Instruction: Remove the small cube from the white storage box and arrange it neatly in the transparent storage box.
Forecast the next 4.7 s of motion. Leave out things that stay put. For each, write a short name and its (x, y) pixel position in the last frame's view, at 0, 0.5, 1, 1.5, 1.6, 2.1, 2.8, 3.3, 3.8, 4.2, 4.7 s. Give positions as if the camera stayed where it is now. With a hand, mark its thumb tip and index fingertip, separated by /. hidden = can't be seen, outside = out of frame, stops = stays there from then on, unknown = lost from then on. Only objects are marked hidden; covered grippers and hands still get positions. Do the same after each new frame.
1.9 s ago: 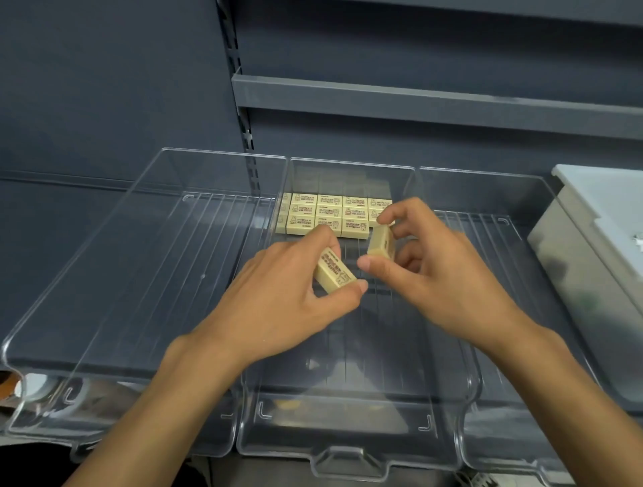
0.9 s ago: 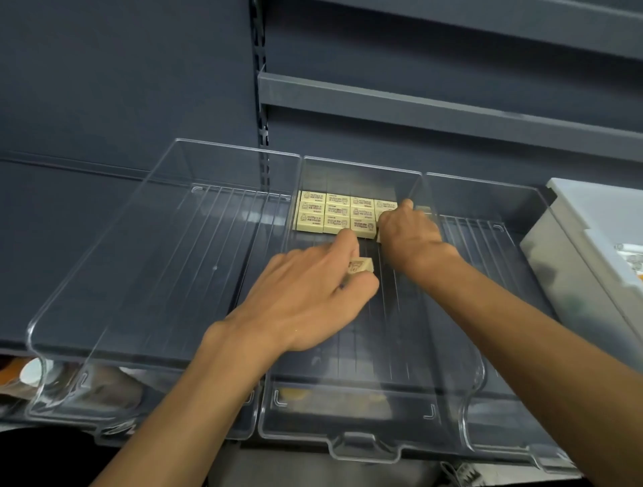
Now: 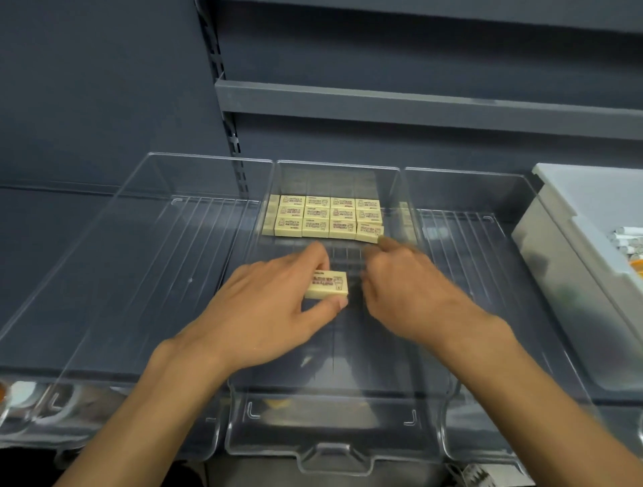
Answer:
small yellow eraser block: (328, 284) (324, 293) (316, 274) (296, 249) (296, 243) (304, 238) (291, 244) (288, 243) (284, 241) stops
left hand: (351, 296)/(327, 282) (347, 302)/(327, 282) (341, 290)/(317, 276) (304, 269)/(299, 244) (298, 263)/(297, 236) (295, 257)/(303, 226) (267, 267)/(280, 249) (304, 263)/(319, 248) (436, 231)/(443, 195) outside (616, 263)/(617, 234)
right hand: (365, 272)/(364, 260) (358, 271)/(368, 235) (325, 263)/(323, 268) (302, 282)/(292, 241) (301, 278)/(292, 240) (297, 268)/(295, 243) (301, 243)/(296, 232) (305, 237)/(306, 234) (521, 233)/(533, 204) outside outside

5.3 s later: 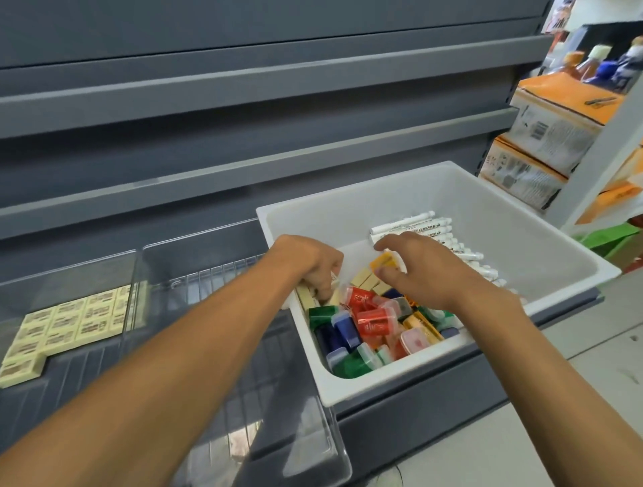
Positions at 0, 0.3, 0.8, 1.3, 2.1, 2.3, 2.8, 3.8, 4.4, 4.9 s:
handful of yellow eraser blocks: hidden hidden hidden (339, 285) (341, 285) (344, 285) (343, 225) (30, 331) outside outside
small yellow eraser block: hidden hidden hidden hidden hidden hidden hidden (75, 315) outside outside
left hand: (322, 301)/(332, 272) (321, 301)/(328, 288) (322, 315)/(331, 301) (321, 315)/(333, 300) (327, 310)/(352, 293) (336, 303)/(355, 290) (350, 237)/(349, 220) (53, 295)/(37, 292) outside outside/(23, 380)
right hand: (373, 265)/(371, 242) (393, 279)/(393, 285) (393, 277)/(395, 279) (395, 277)/(395, 273) (399, 274)/(400, 277) (401, 274)/(402, 278) (403, 271)/(404, 277) (151, 296)/(149, 295) outside outside

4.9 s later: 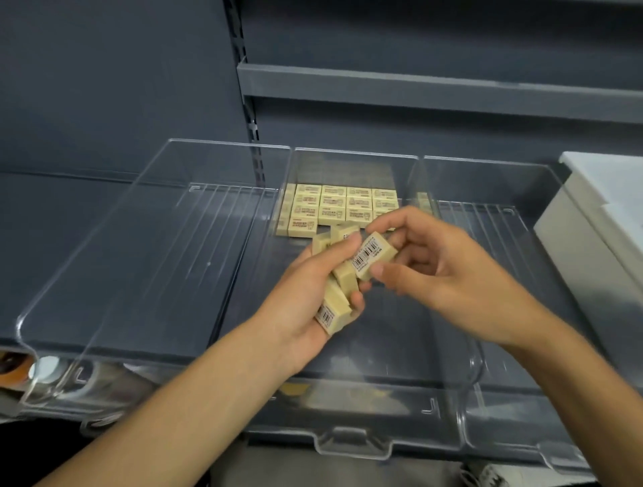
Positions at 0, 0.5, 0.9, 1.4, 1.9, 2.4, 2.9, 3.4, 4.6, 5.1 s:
handful of yellow eraser blocks: (337, 276) (323, 279) (333, 270) (296, 240) (295, 234) (330, 246) (336, 259) (324, 272) (343, 259) (360, 240)
small yellow eraser block: (372, 255) (376, 246) (380, 243) (349, 234) hidden hidden hidden hidden hidden (332, 226)
small yellow eraser block: hidden hidden hidden hidden hidden (342, 226) (360, 239) (363, 237) hidden hidden
small yellow eraser block: hidden hidden hidden hidden hidden hidden hidden hidden (345, 230) (361, 237)
left hand: (370, 236)/(372, 233) (351, 242)/(346, 243) (361, 232)/(361, 231) (329, 197)/(322, 200) (325, 192)/(324, 192) (365, 235)/(359, 222) (382, 252)/(371, 236) (359, 230)/(371, 234) (356, 231)/(362, 241) (368, 247)/(368, 241)
right hand: (369, 269)/(364, 237) (366, 248)/(358, 222) (377, 259)/(377, 234) (337, 245)/(339, 235) (333, 235)/(326, 226) (362, 229)/(355, 219) (377, 222)/(373, 238) (381, 235)/(368, 226) (362, 226)/(362, 212) (376, 247)/(372, 248)

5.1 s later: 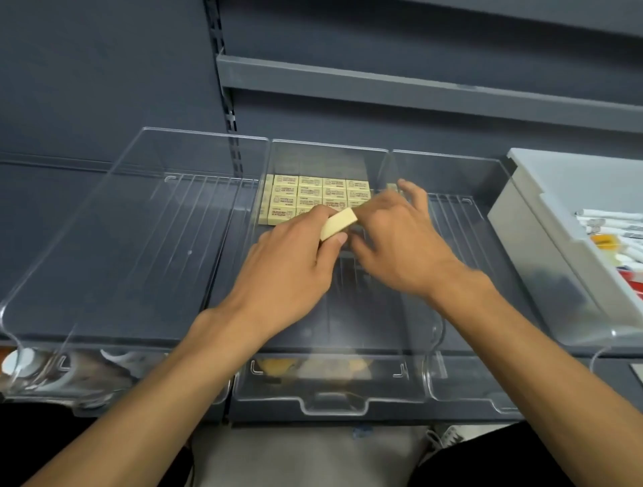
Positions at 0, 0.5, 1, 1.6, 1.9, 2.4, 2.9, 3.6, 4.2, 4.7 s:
handful of yellow eraser blocks: (338, 225) (331, 263) (332, 270) (334, 282) (325, 280) (324, 265) (324, 266) (330, 268) (322, 305) (314, 297)
small yellow eraser block: (339, 223) (361, 251) (375, 253) (364, 233) (379, 230) (371, 215) (360, 226) (361, 222) stops
left hand: (345, 231)/(344, 226) (353, 256)/(373, 242) (367, 262)/(369, 255) (365, 233)/(339, 263) (356, 224)/(365, 236) (331, 224)/(344, 244) (333, 226)/(341, 238) (342, 228)/(351, 241) (325, 237)/(346, 237) (315, 251)/(349, 253)
right hand: (351, 232)/(348, 234) (359, 265)/(353, 227) (362, 272)/(375, 251) (361, 257)/(367, 224) (374, 240)/(379, 219) (360, 216)/(371, 200) (368, 213)/(363, 208) (353, 211)/(350, 215) (335, 278)/(327, 265) (358, 273)/(347, 246)

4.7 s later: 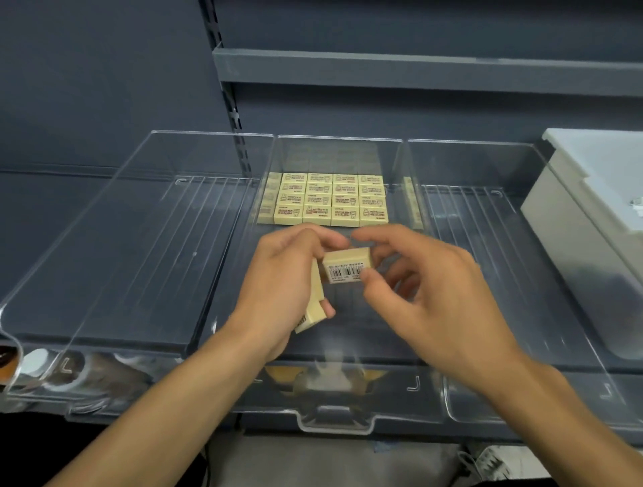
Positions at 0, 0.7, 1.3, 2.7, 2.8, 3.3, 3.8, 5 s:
handful of yellow eraser blocks: (313, 299) (268, 222) (234, 210) (307, 240) hidden hidden hidden hidden
small yellow eraser block: (347, 265) (354, 234) hidden hidden hidden hidden hidden hidden
small yellow eraser block: hidden hidden hidden (316, 253) (320, 256) (332, 232) (330, 241) hidden
small yellow eraser block: hidden hidden hidden hidden (292, 213) (279, 205) (277, 203) (303, 221)
left hand: (315, 249)/(352, 250) (296, 204)/(305, 221) (253, 196)/(270, 203) (300, 213)/(317, 205) (296, 220)/(313, 201) (284, 209)/(295, 204) (294, 203)/(291, 191) (318, 233)/(317, 206)
right hand: (360, 271)/(346, 241) (352, 242)/(356, 237) (285, 236)/(284, 225) (318, 257)/(325, 261) (321, 265)/(334, 260) (327, 246)/(317, 219) (342, 244)/(335, 217) (341, 237)/(328, 216)

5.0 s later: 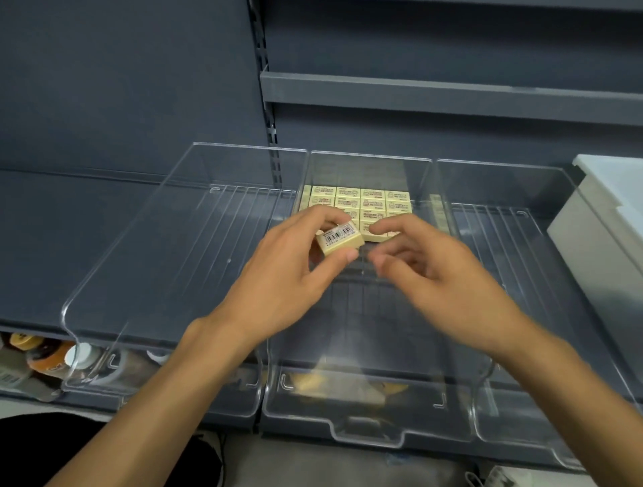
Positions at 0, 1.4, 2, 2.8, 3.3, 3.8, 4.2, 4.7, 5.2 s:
small yellow eraser block: (340, 238) (381, 245) (375, 243) stops
left hand: (355, 250)/(354, 224) (371, 258)/(380, 264) (372, 263)/(377, 274) (392, 226)/(403, 202) outside outside outside outside outside
right hand: (377, 256)/(366, 235) (388, 248)/(385, 235) (385, 242)/(382, 223) (476, 216)/(484, 193) outside outside outside outside outside

